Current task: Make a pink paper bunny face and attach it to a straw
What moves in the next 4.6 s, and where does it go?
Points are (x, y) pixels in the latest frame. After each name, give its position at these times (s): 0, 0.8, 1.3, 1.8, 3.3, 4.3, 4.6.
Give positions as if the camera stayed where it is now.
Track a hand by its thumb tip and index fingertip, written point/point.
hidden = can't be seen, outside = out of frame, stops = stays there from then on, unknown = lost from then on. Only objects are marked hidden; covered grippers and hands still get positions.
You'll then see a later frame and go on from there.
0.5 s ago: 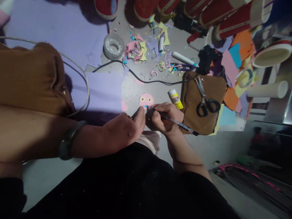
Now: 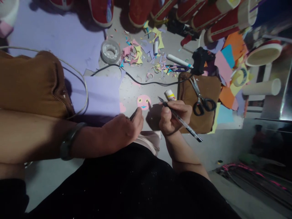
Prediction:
black pen with clear barrel: (181, 120) (177, 106) (175, 103) (159, 120) (138, 85) hidden hidden
left hand: (131, 131)/(142, 117) (133, 131)/(141, 116) (136, 134)/(141, 116) (135, 134)/(142, 115) (134, 135)/(143, 116) (134, 138)/(132, 135) (125, 131)/(124, 131)
right hand: (165, 109)/(169, 105) (164, 99)/(163, 96) (162, 97)/(162, 92) (153, 110)/(149, 106) (133, 85)/(131, 83) (146, 123)/(144, 119) (138, 128)/(134, 124)

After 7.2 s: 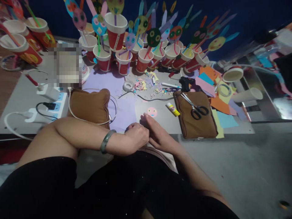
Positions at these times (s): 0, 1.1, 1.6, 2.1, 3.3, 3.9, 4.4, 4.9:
small purple paper piece: hidden (119, 94) (144, 91) (164, 109) (163, 112) (169, 107) (164, 112) (168, 100)
left hand: (142, 132)/(141, 134) (142, 132)/(141, 135) (147, 129)/(146, 131) (166, 115)/(161, 110) (165, 111)/(162, 109) (162, 105)/(160, 108) (166, 112)/(160, 114) (155, 127)/(158, 122)
right hand: (147, 136)/(146, 116) (120, 91)/(119, 91) (141, 90)/(147, 89) (165, 113)/(165, 103) (165, 111)/(166, 110) (172, 107)/(173, 110) (165, 110)/(166, 114) (169, 97)/(171, 100)

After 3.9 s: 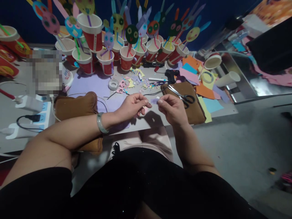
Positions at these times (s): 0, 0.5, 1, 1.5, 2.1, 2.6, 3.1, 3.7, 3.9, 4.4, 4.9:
small purple paper piece: (155, 101) (151, 106) (154, 95) (133, 86) (132, 88) (137, 83) (141, 90) (140, 99) (137, 102) (137, 103) (140, 105)
left hand: (149, 100)/(147, 103) (153, 106)/(148, 109) (147, 123)/(149, 117) (147, 129)/(146, 116) (147, 130)/(146, 118) (147, 129)/(145, 119) (147, 131)/(146, 121) (148, 132)/(147, 121) (147, 131)/(146, 120) (143, 127)/(143, 111) (142, 127)/(142, 112)
right hand: (157, 100)/(159, 103) (151, 105)/(154, 107) (154, 91)/(157, 94) (133, 84)/(138, 84) (130, 87)/(136, 87) (135, 83)/(140, 83) (138, 90)/(144, 90) (138, 101)/(142, 100) (136, 104)/(140, 103) (138, 102)/(138, 102) (140, 105)/(140, 102)

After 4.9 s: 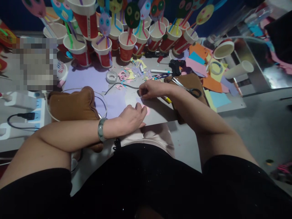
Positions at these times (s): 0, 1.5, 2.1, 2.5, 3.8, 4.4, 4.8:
yellow glue stick: (167, 99) (154, 101) (145, 102) (145, 103) (148, 100) (146, 102) (152, 100)
left hand: (144, 123)/(144, 107) (134, 97)/(141, 95) (131, 100)/(142, 97) stops
right hand: (141, 100)/(141, 97) (154, 103)/(153, 100) (142, 104)/(142, 101) (141, 105)/(142, 104) (143, 103)/(146, 101) (142, 105)/(144, 102) (148, 102)/(151, 101)

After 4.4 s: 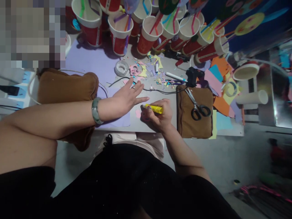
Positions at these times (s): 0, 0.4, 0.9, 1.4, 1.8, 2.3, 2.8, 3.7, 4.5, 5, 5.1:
yellow glue stick: (154, 108) (162, 109) (160, 110) (157, 111) (153, 109) (153, 107) (161, 106) (158, 106) stops
right hand: (147, 108)/(150, 106) (154, 108)/(158, 108) (152, 109)/(156, 109) (150, 109)/(154, 109) (147, 109)/(150, 108) (148, 107)/(151, 108) (155, 104)/(158, 105) stops

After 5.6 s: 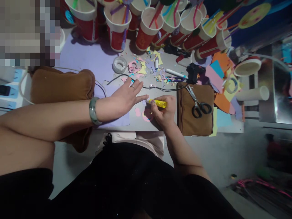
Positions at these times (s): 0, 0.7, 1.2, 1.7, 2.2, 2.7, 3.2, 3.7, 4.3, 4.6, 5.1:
yellow glue stick: (157, 103) (168, 102) (168, 104) (172, 102) (172, 103) (173, 102) (171, 103) (164, 103) (166, 100) (167, 99) (162, 101)
right hand: (153, 103)/(156, 104) (162, 100)/(166, 100) (163, 101)/(165, 101) (168, 100)/(170, 99) (168, 100)/(170, 101) (168, 100)/(170, 100) (168, 99)/(166, 101) (160, 99)/(158, 103) unknown

